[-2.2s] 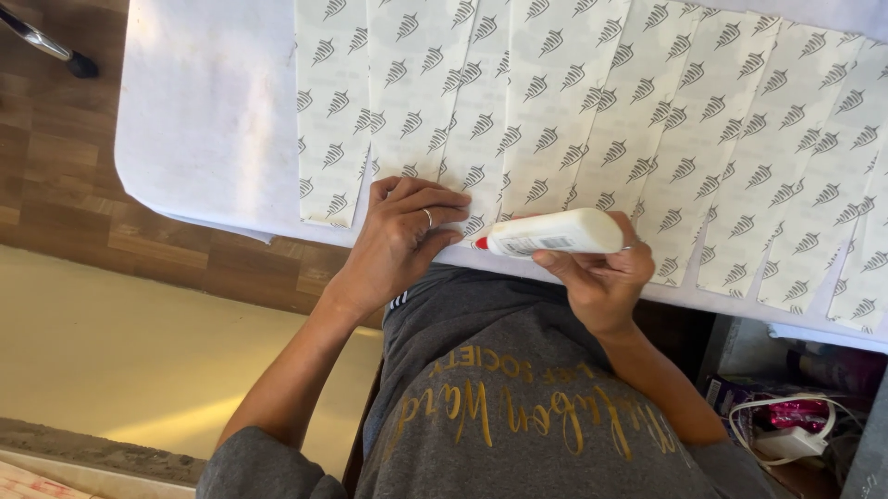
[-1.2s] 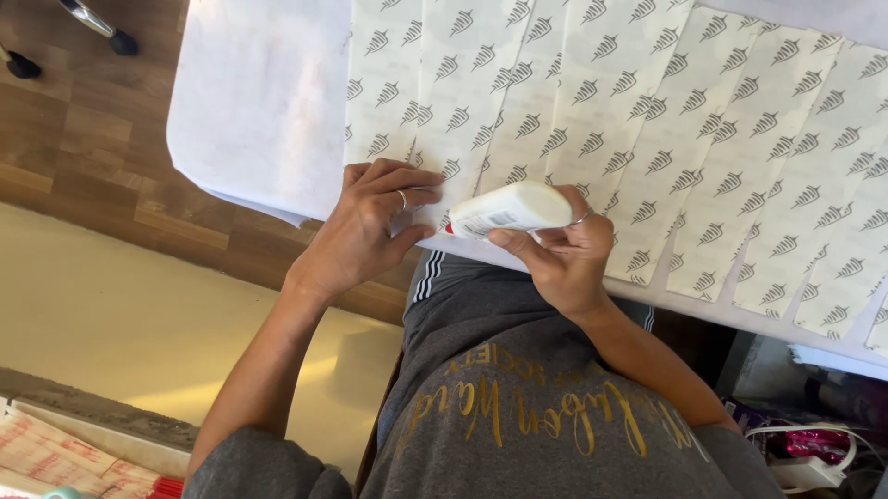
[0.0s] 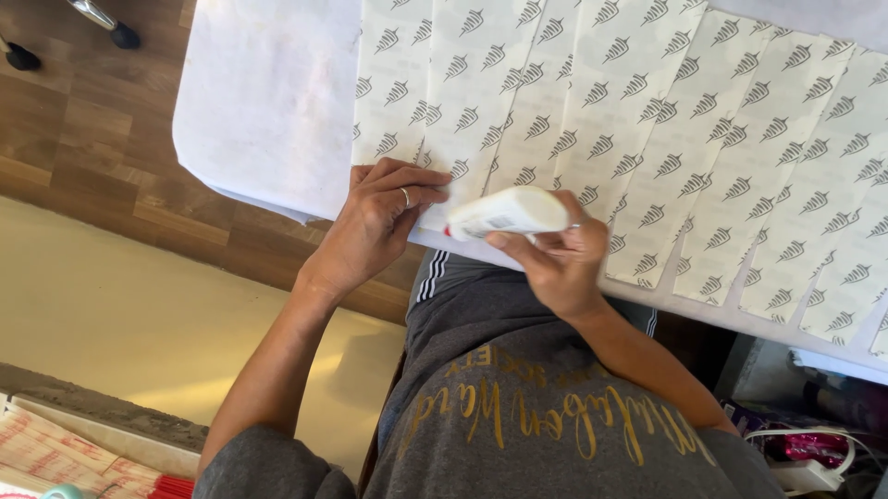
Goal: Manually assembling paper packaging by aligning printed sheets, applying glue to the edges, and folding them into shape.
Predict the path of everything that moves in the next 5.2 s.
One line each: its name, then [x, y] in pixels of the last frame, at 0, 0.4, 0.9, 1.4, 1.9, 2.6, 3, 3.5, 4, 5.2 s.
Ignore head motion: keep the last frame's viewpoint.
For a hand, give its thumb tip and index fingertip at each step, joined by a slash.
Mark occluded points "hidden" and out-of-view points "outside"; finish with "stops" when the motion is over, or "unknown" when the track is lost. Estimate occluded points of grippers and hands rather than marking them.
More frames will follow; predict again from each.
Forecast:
white glue bottle with red tip: [509, 213] [492, 186] [375, 177] [430, 182] [399, 186] outside outside outside stops
left hand: [427, 204]/[445, 202] [367, 182]/[370, 176] [362, 227]/[364, 176] [369, 205]/[365, 170] [358, 184]/[365, 171] [424, 148]/[430, 150] [763, 272]/[760, 266] outside outside outside
right hand: [496, 236]/[520, 206] [478, 209]/[502, 175] [368, 199]/[385, 167] [420, 209]/[437, 173] [395, 207]/[411, 174] outside outside outside outside outside

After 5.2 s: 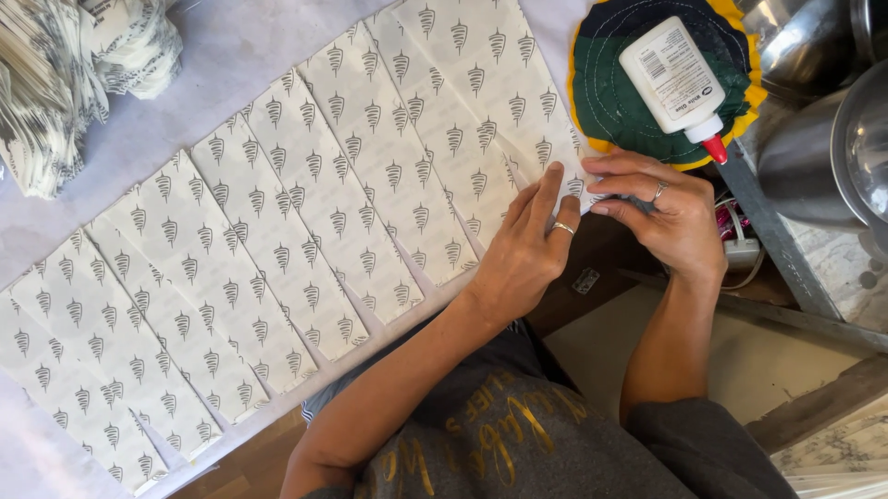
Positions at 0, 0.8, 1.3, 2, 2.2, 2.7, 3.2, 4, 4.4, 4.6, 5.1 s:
left hand: [561, 215]/[570, 197] [556, 208]/[550, 212] [550, 211]/[551, 199] [560, 206]/[555, 199] [542, 214]/[560, 194] [499, 252]/[493, 227] [502, 247]/[493, 244] [502, 249]/[496, 253] [491, 254]/[495, 251] [517, 242]/[497, 232] [499, 248]/[497, 241]
right hand: [583, 206]/[586, 186] [582, 190]/[596, 186] [577, 182]/[603, 170] [571, 183]/[598, 170] [605, 168]/[603, 172] [524, 243]/[522, 220] [525, 233]/[525, 230] [533, 228]/[541, 227] [525, 222]/[532, 212] [526, 224]/[529, 213] [516, 236]/[531, 212]

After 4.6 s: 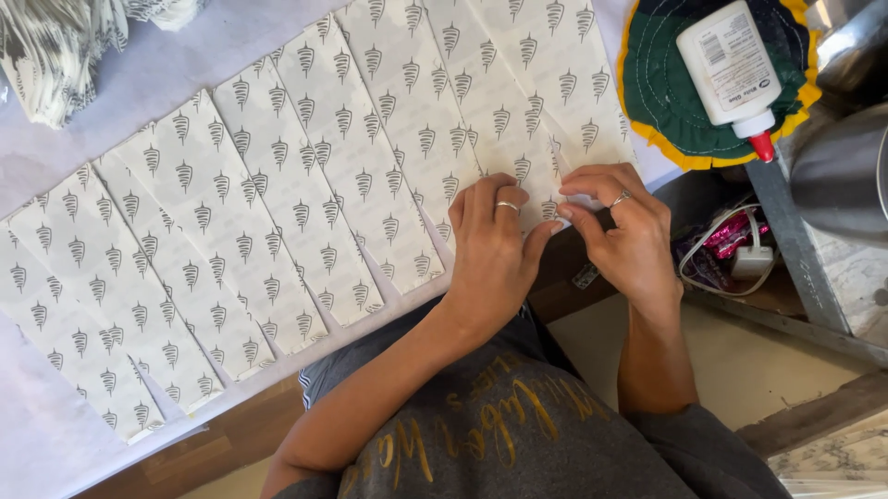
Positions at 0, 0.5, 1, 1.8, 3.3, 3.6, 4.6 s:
left hand: [540, 222]/[522, 208] [522, 225]/[522, 218] [465, 258]/[464, 243] [467, 258]/[459, 258] [472, 252]/[463, 244] [464, 255]/[465, 248] [400, 297]/[394, 294]
right hand: [555, 202]/[560, 191] [543, 215]/[563, 190] [502, 240]/[493, 224] [496, 238]/[490, 235] [493, 233]/[496, 229] [476, 242]/[487, 226] [435, 274]/[428, 270]

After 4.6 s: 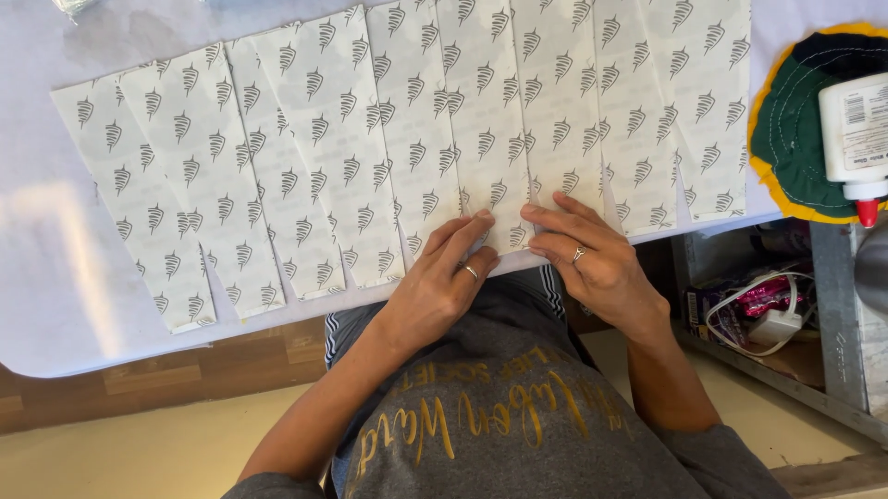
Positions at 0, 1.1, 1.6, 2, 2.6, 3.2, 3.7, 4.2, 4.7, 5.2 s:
left hand: [494, 257]/[487, 254] [483, 251]/[484, 242] [488, 247]/[492, 235] [432, 274]/[432, 255] [420, 273]/[415, 269] [422, 262]/[414, 266] [412, 262]/[414, 252] [414, 256]/[420, 243] [353, 286]/[352, 268] [351, 292]/[349, 282]
right hand: [532, 245]/[527, 239] [528, 234]/[524, 222] [514, 239]/[522, 220] [466, 271]/[461, 251] [452, 263]/[449, 258] [450, 253]/[460, 256] [447, 249]/[448, 239] [438, 250]/[444, 232] [405, 273]/[387, 261] [374, 280]/[370, 271]

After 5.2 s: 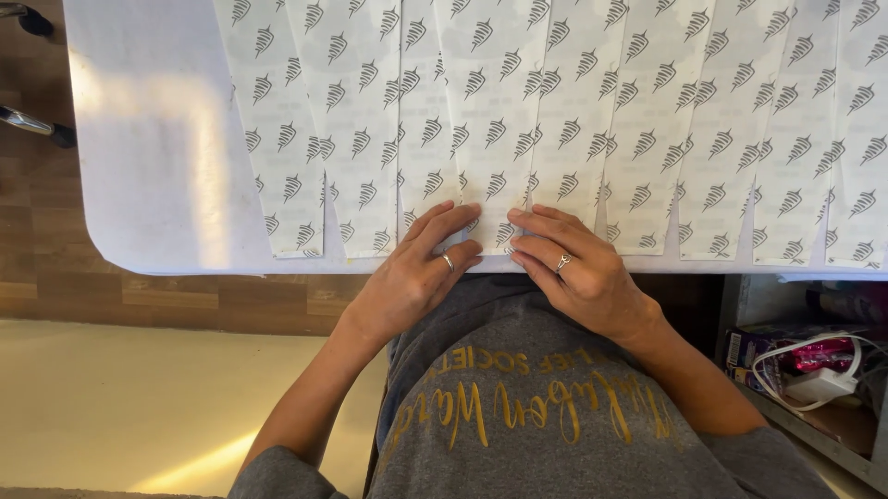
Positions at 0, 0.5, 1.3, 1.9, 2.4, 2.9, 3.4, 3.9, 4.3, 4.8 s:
left hand: [475, 256]/[476, 246] [480, 252]/[479, 250] [478, 240]/[471, 236] [476, 236]/[480, 223] [440, 251]/[461, 235] [403, 254]/[408, 245] [407, 243]/[406, 248] [406, 239]/[399, 225] [421, 237]/[404, 217] [406, 235]/[396, 224]
right hand: [508, 249]/[509, 240] [512, 246]/[515, 246] [498, 236]/[511, 231] [514, 230]/[516, 229] [513, 228]/[498, 228] [443, 252]/[439, 243] [440, 239]/[451, 245] [429, 236]/[437, 227] [447, 235]/[444, 230] [433, 237]/[441, 228]

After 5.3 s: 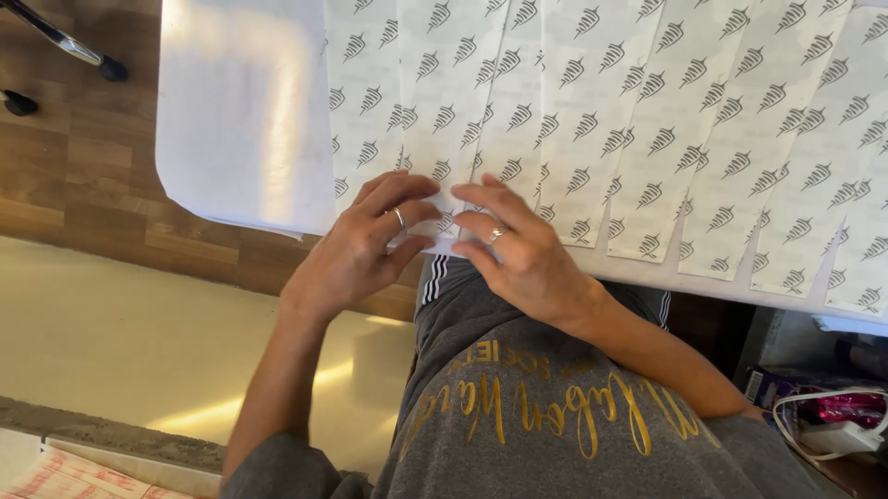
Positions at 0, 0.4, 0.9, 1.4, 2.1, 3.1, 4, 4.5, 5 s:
left hand: [434, 236]/[442, 212] [410, 235]/[411, 223] [409, 220]/[406, 223] [407, 214]/[396, 199] [402, 211]/[385, 204] [340, 222]/[335, 214] [339, 205]/[326, 208] [329, 199]/[309, 185] [340, 203]/[294, 180]
right hand: [457, 237]/[458, 218] [443, 235]/[447, 227] [444, 220]/[455, 226] [438, 213]/[443, 206] [431, 218]/[440, 199] [366, 227]/[368, 215] [365, 206]/[375, 211] [375, 209]/[374, 205] [369, 211]/[376, 199]

